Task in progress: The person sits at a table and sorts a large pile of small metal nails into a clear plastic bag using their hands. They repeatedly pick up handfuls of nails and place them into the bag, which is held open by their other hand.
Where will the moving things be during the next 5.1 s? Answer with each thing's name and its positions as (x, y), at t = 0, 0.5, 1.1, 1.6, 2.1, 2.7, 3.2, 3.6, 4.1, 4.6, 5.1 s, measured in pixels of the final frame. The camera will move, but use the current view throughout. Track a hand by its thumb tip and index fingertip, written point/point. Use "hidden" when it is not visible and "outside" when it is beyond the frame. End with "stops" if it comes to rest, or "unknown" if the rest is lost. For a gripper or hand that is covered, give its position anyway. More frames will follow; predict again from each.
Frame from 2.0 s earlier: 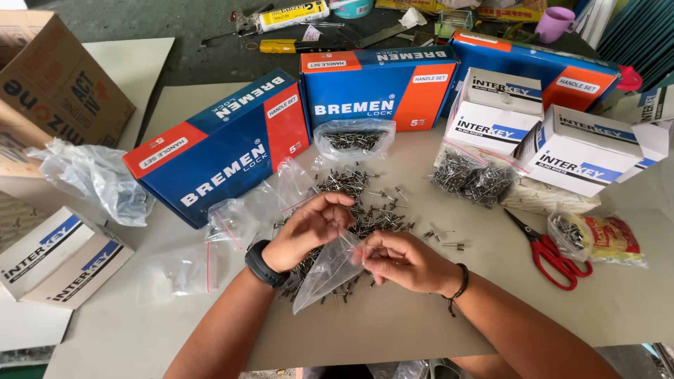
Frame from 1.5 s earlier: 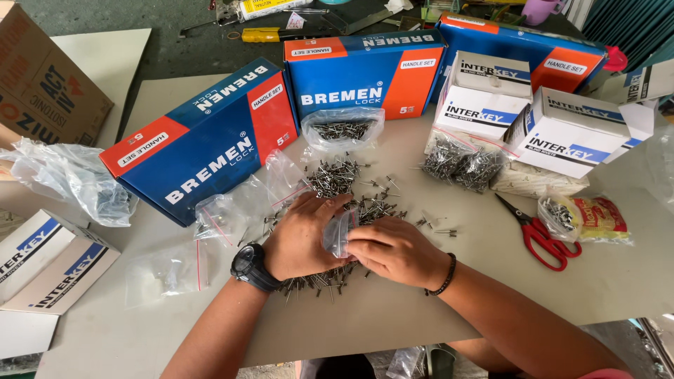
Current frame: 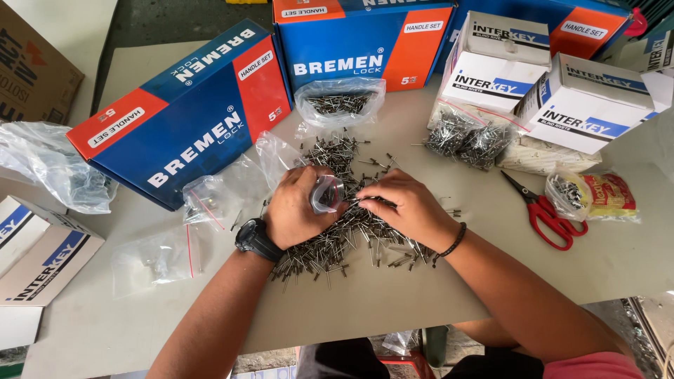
small clear zip bag: (326, 194) (332, 197) (318, 181) (328, 191) (332, 194) (306, 181) (334, 197) stops
small metal rivet nail: hidden hidden hidden hidden hidden (361, 205) (376, 172) hidden hidden hidden hidden
left hand: (346, 205)/(331, 179) (350, 214)/(340, 180) (340, 196)/(319, 166) (345, 202)/(329, 175) (346, 207)/(334, 176) (334, 190)/(311, 164) (347, 210)/(338, 181) (356, 209)/(342, 179) stops
right hand: (365, 202)/(358, 194) (350, 207)/(343, 181) (363, 207)/(355, 200) (374, 182)/(366, 173) (353, 201)/(341, 177) (364, 206)/(360, 202) (381, 177)/(378, 171) (357, 194)/(346, 178) (367, 205)/(365, 202) (375, 190)/(368, 183) (370, 203)/(377, 170)

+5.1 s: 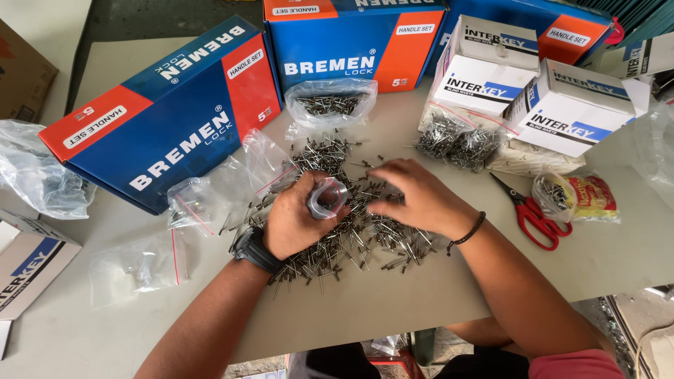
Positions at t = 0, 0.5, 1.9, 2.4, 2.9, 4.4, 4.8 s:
right hand: (363, 205)/(369, 172) (360, 199)/(354, 193) (358, 201)/(352, 194) (385, 170)/(380, 162) (375, 178)/(372, 161) (365, 203)/(364, 172) (359, 208)/(355, 205)

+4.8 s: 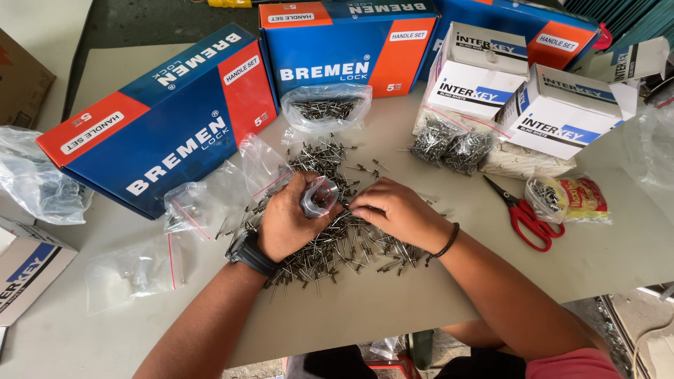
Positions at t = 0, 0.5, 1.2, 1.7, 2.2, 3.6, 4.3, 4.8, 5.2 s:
small clear zip bag: (319, 197) (324, 202) (325, 202) (277, 176) (327, 200) (324, 203) (324, 202) (327, 205) (320, 198)
small metal rivet nail: (348, 210) (353, 194) hidden hidden hidden hidden hidden hidden hidden
left hand: (339, 208)/(321, 180) (343, 214)/(327, 185) (343, 213)/(326, 183) (304, 177)/(275, 159) (347, 213)/(331, 185) (343, 219)/(329, 185) (343, 216)/(327, 184) (347, 218)/(331, 186) (340, 207)/(321, 179)
right hand: (355, 211)/(351, 208) (362, 196)/(355, 190) (363, 188)/(364, 161) (356, 211)/(348, 208) (391, 174)/(393, 165) (344, 207)/(334, 192) (363, 205)/(353, 198) (353, 204)/(347, 192) (361, 204)/(373, 176)

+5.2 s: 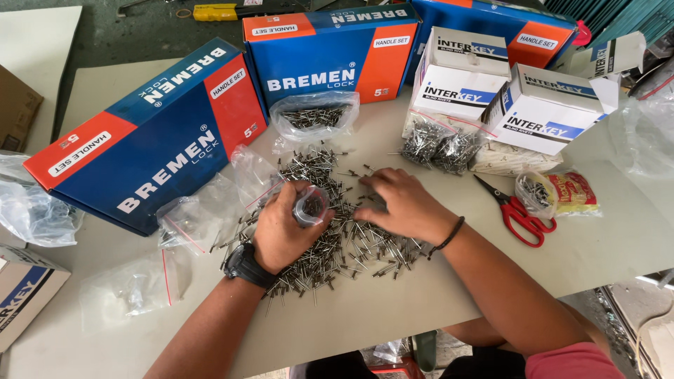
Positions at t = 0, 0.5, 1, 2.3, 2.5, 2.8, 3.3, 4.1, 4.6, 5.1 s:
right hand: (351, 209)/(362, 181) (348, 210)/(342, 205) (385, 180)/(381, 171) (341, 228)/(346, 209) (345, 220)/(343, 215) (364, 185)/(357, 176) (359, 191)/(348, 179) (360, 194)/(353, 191) (330, 211)/(324, 202) (335, 207)/(328, 188)

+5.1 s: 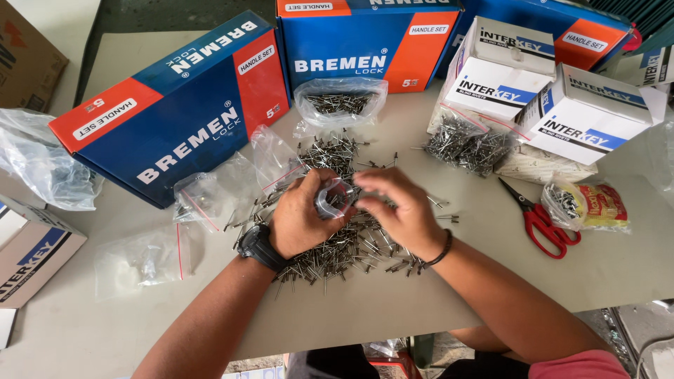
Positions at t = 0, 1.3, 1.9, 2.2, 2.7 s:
small clear zip bag: (335, 198) (333, 197) (324, 191) (320, 189) (326, 194)
small metal rivet nail: hidden hidden hidden (359, 201) (374, 188)
left hand: (353, 211)/(337, 179) (348, 215)/(337, 175) (337, 203)/(328, 171) (336, 199)/(322, 173) (342, 206)/(333, 177)
right hand: (359, 198)/(355, 178) (358, 195)/(350, 183) (349, 224)/(348, 209) (363, 204)/(359, 200) (377, 194)/(372, 185)

